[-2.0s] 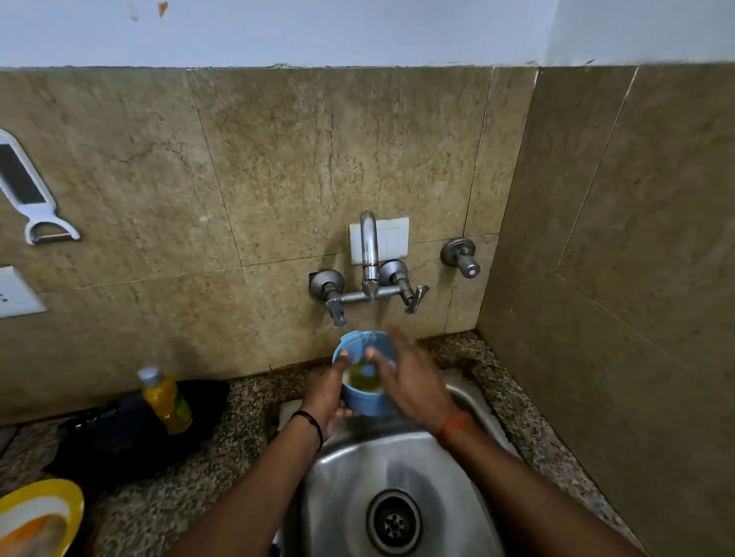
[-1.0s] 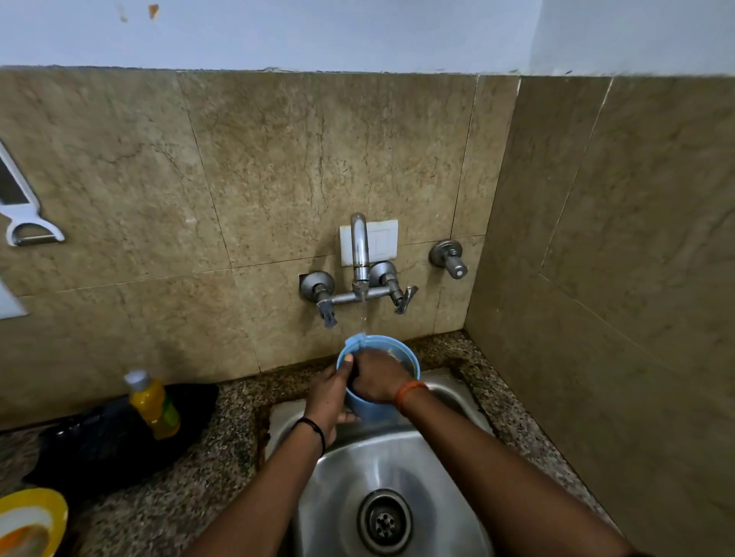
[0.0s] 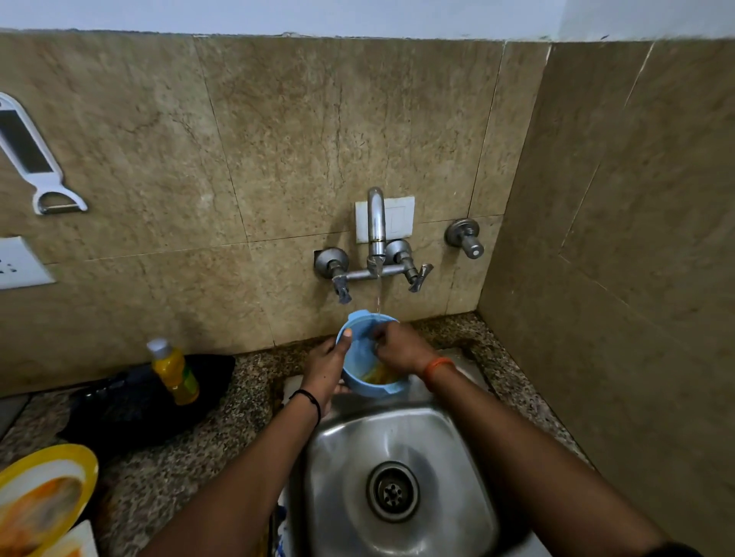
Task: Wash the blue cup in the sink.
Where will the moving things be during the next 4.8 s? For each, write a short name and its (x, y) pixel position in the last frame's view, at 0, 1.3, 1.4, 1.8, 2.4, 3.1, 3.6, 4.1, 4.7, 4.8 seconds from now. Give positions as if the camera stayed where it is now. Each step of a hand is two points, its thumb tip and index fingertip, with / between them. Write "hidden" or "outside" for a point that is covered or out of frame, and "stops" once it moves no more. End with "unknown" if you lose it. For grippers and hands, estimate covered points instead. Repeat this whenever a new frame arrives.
blue plastic cup: (371, 355) (362, 359) (371, 357) (384, 370) (363, 366) (390, 352) (393, 346) (388, 355) stops
left hand: (352, 330)/(359, 341) (343, 336)/(348, 345) (350, 336)/(355, 344) (361, 344)/(366, 355) (343, 343)/(349, 357) (387, 327)/(374, 318) (410, 360)/(366, 316) (404, 379)/(371, 330) (396, 379)/(370, 317) (396, 379)/(370, 318)
right hand: (379, 346)/(373, 342) (380, 354)/(369, 347) (377, 367)/(371, 366) (374, 365)/(369, 367) (359, 365)/(369, 375) (405, 341)/(392, 348) (418, 343)/(402, 350) (412, 347)/(392, 359) (389, 328)/(387, 347) (396, 326)/(388, 351)

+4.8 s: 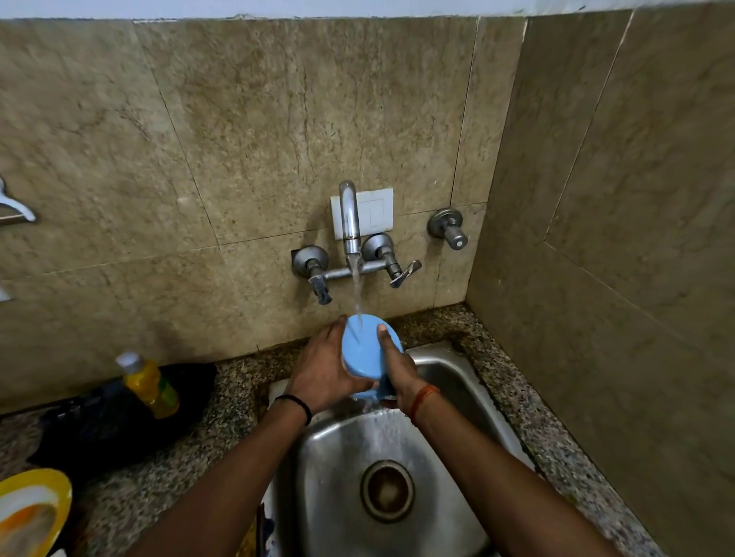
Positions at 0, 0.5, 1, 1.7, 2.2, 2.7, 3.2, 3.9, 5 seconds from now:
blue plastic cup: (370, 354) (366, 361) (361, 372) (363, 359) (367, 371) (367, 367) (360, 371) (371, 392) (363, 368)
left hand: (379, 381)/(351, 319) (374, 391)/(349, 327) (370, 402)/(345, 337) (333, 325)/(366, 360) (347, 347)/(355, 363) (345, 341)/(354, 358) (334, 340)/(345, 358) (350, 368)/(350, 373) (352, 399)/(361, 388)
right hand: (378, 325)/(372, 350) (358, 349)/(360, 366) (360, 363)/(365, 374) (353, 389)/(375, 355) (361, 368)/(359, 379) (356, 364)/(361, 361) (350, 386)/(339, 389) (395, 351)/(392, 353) (396, 339)/(389, 330)

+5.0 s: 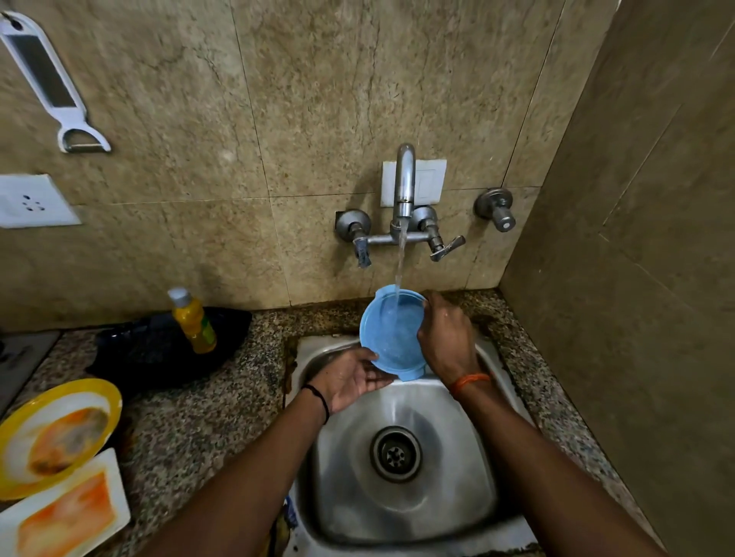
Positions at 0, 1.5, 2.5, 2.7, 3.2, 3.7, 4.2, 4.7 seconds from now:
blue plastic cup: (395, 333) (394, 334) (403, 333) (405, 327) (389, 336) (385, 330) (395, 327) (387, 349)
left hand: (381, 360)/(390, 352) (374, 349)/(377, 330) (420, 336)/(388, 286) (424, 347)/(394, 281) (409, 351)/(396, 293) (404, 355)/(392, 293) (411, 353)/(399, 288) (408, 365)/(394, 302)
right hand: (432, 310)/(425, 300) (430, 322)/(417, 304) (421, 317)/(410, 317) (428, 320)/(411, 315) (413, 298)/(411, 283) (413, 264)/(408, 289) (453, 244)/(428, 260) (389, 304)/(377, 293)

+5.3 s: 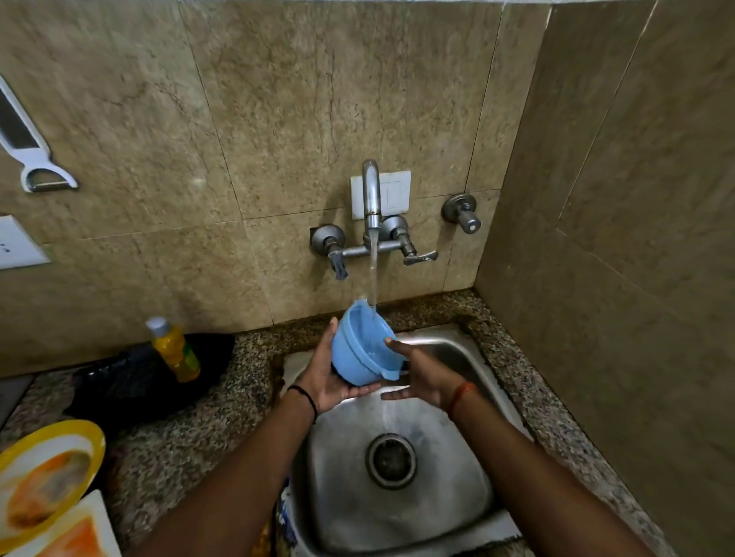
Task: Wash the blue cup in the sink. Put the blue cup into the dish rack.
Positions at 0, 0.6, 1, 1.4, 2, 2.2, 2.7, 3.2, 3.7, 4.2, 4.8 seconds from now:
blue plastic cup: (365, 345) (376, 347) (390, 369) (396, 376) (377, 343) (383, 354) (397, 338) (388, 326) (385, 324) (358, 332) (148, 363)
left hand: (342, 321)/(373, 342) (347, 347)/(359, 357) (342, 344)/(355, 357) (347, 345)/(351, 352) (383, 363)/(385, 358) (382, 338)/(381, 335) (390, 302)/(398, 309) (371, 286)/(388, 288) (376, 308)/(375, 298) (344, 318)/(356, 315) (91, 369)/(107, 380)
right hand: (381, 345)/(377, 351) (405, 343)/(395, 318) (419, 366)/(405, 353) (421, 363)/(403, 354) (409, 333)/(395, 322) (382, 308)/(372, 295) (425, 271)/(423, 273) (403, 256)/(398, 262) (408, 259)/(419, 255) (353, 320)/(358, 327) (114, 401)/(172, 311)

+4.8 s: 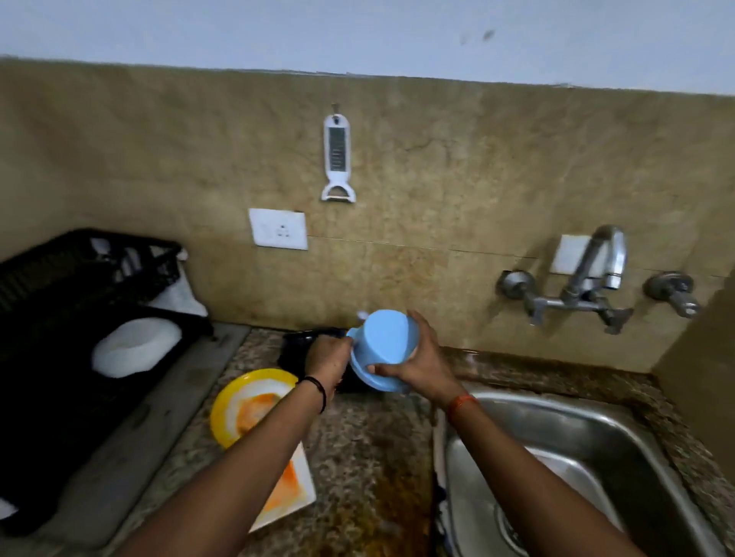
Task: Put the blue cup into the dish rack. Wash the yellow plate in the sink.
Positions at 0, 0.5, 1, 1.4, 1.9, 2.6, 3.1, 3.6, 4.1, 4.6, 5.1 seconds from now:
blue plastic cup: (385, 348) (150, 374) (68, 414) (64, 418) (60, 424) (60, 424) (60, 424) (60, 424) hidden hidden hidden
yellow-rimmed plate: (255, 408) (255, 408) (255, 408) (255, 408) (255, 408) (266, 408) (267, 399) (390, 384) (551, 400) (565, 381) (561, 379)
chrome tap lever handle: (617, 320) (617, 320) (617, 320) (617, 320) (617, 320) (617, 320) (617, 320) (617, 320) (617, 320) (635, 317) (640, 331)
left hand: (354, 338)/(358, 351) (54, 349)/(38, 334) (53, 329)/(62, 326) (56, 326)/(59, 323) (103, 373)/(113, 372) (232, 439)/(234, 452) (226, 420)/(223, 429) (354, 390)/(364, 386) (529, 403)/(533, 399) (555, 385)/(547, 383) (549, 380)/(544, 379)
right hand: (369, 368)/(409, 312) (126, 395)/(171, 330) (41, 426)/(85, 362) (27, 449)/(54, 394) (202, 420)/(199, 415) (290, 444)/(295, 435) (293, 427)/(298, 433) (422, 411)/(426, 411) (621, 425)/(625, 418) (637, 346)/(612, 305) (659, 405)/(659, 391)

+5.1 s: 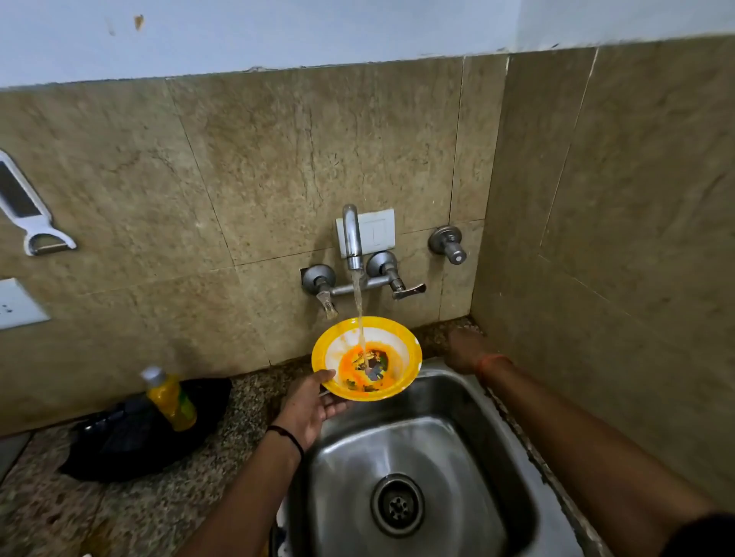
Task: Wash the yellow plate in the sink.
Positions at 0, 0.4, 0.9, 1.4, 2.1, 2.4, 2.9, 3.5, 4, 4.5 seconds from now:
yellow-rimmed plate: (366, 358) (375, 359) (379, 374) (387, 382) (369, 387) (380, 389) (383, 391) (384, 388) (387, 391) (370, 379)
left hand: (337, 372)/(341, 369) (347, 377)/(353, 375) (344, 393)/(352, 389) (351, 398)/(357, 394) (338, 404)/(343, 401) (348, 405)/(352, 400) (347, 402)/(353, 399) (350, 400)/(356, 397) (353, 402)/(360, 397) (334, 392)/(340, 393)
right hand: (441, 352)/(445, 336) (364, 412)/(366, 369) (340, 430)/(350, 404) (373, 404)/(366, 380) (379, 408)/(380, 400) (382, 404)/(386, 392) (378, 387)/(365, 387) (384, 371)/(374, 376) (378, 379)/(368, 389) (375, 409)/(373, 389)

